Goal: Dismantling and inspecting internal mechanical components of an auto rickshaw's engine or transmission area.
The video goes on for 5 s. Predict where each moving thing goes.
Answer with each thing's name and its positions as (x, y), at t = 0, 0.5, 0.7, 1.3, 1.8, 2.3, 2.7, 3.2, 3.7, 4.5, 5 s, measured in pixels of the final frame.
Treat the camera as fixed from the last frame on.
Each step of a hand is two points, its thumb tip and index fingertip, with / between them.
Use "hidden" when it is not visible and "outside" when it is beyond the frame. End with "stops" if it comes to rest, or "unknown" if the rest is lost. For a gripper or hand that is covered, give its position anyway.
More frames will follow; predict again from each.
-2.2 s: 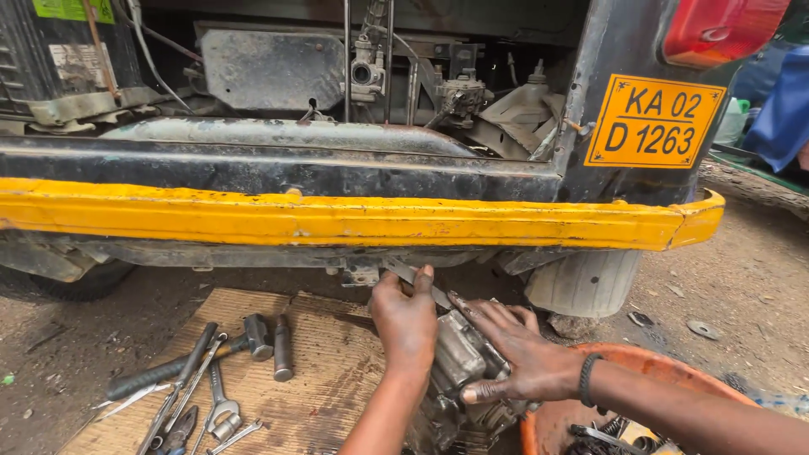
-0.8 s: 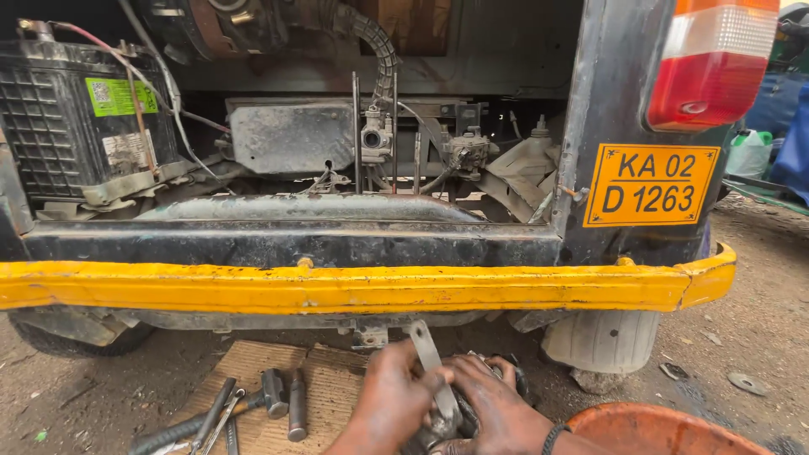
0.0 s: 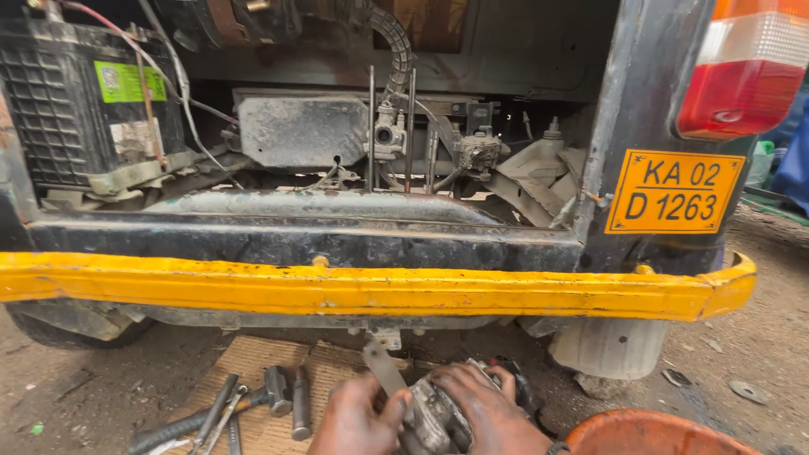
flat steel scraper blade: (388, 377) (393, 377) (399, 374) (393, 394) (377, 408) (370, 418) (372, 417) (395, 441) (383, 396) (394, 373) (387, 369)
greasy metal engine casing: (445, 415) (444, 420) (443, 420) (439, 423) (435, 426) (435, 429) (441, 434) (444, 422) (444, 421) (438, 418) (429, 422)
left hand: (411, 397)/(407, 395) (404, 405)/(394, 385) (409, 403)/(398, 392) (402, 418)/(389, 404) (395, 419)/(386, 404) (392, 432)/(385, 411) (388, 439)/(379, 429) (395, 448)/(389, 424) (402, 407)/(393, 405) (390, 395)/(378, 393) (394, 398)/(379, 393)
right hand: (438, 439)/(436, 379) (436, 436)/(423, 390) outside/(411, 389) outside/(418, 393) outside/(411, 395) outside/(408, 400) (418, 452)/(404, 416) outside/(399, 403) outside/(436, 378) outside/(438, 381) outside/(425, 382)

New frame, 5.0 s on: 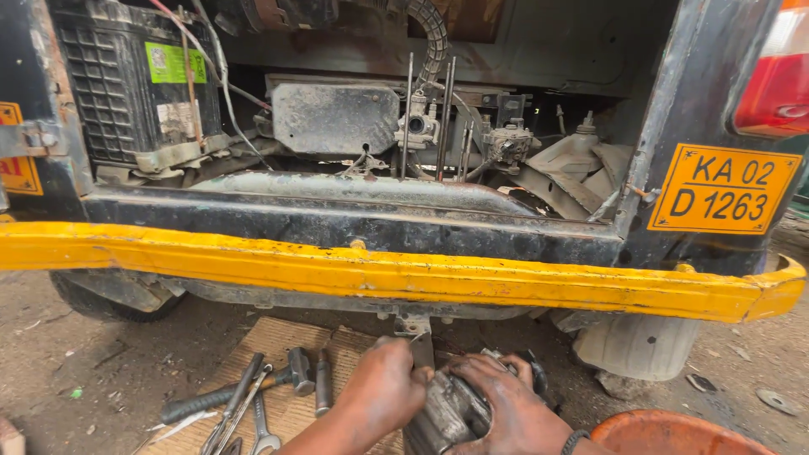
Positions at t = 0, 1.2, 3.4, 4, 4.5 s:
flat steel scraper blade: (422, 351) (432, 369) (431, 356) (443, 369) (457, 366)
greasy metal engine casing: (460, 404) (476, 395) (466, 376) (477, 392) (473, 393)
left hand: (429, 379)/(414, 373) (438, 389)/(432, 375) (416, 371)/(415, 375) (440, 397)/(428, 383) (438, 393)/(431, 393)
right hand: outside/(456, 367) (469, 440)/(468, 358) (495, 382)/(483, 364) (494, 397)/(481, 375) (479, 388)/(472, 373)

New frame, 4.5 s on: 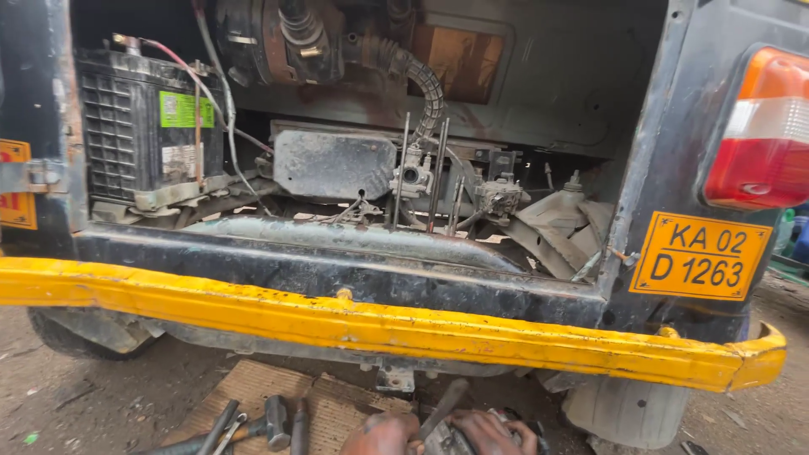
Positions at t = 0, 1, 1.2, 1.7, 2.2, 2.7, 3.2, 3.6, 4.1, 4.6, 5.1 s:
flat steel scraper blade: (441, 411) (441, 440) (438, 420) (423, 409) (442, 411) (408, 425) (441, 425) (461, 427) (460, 413) (458, 399) (434, 394)
greasy metal engine casing: (458, 441) (477, 449) (478, 445) (473, 447) (469, 448) (483, 452) (503, 446) (516, 445) (506, 435) (498, 436) (478, 432)
left hand: (421, 440)/(413, 439) (439, 448)/(423, 447) (447, 448)/(428, 442) (432, 430)/(430, 427) (433, 443)/(434, 441) (420, 452)/(422, 448) (448, 448)/(446, 440) (467, 439)/(468, 432) (457, 428)/(456, 427) (461, 415)/(457, 414) (443, 414)/(435, 412)
right hand: (463, 436)/(457, 419) (480, 445)/(476, 417) (501, 447)/(486, 418) (498, 451)/(483, 433) (483, 446)/(468, 428) (502, 447)/(481, 428) outside/(496, 416) outside/(506, 411) outside/(502, 398) outside/(491, 394) outside/(478, 396)

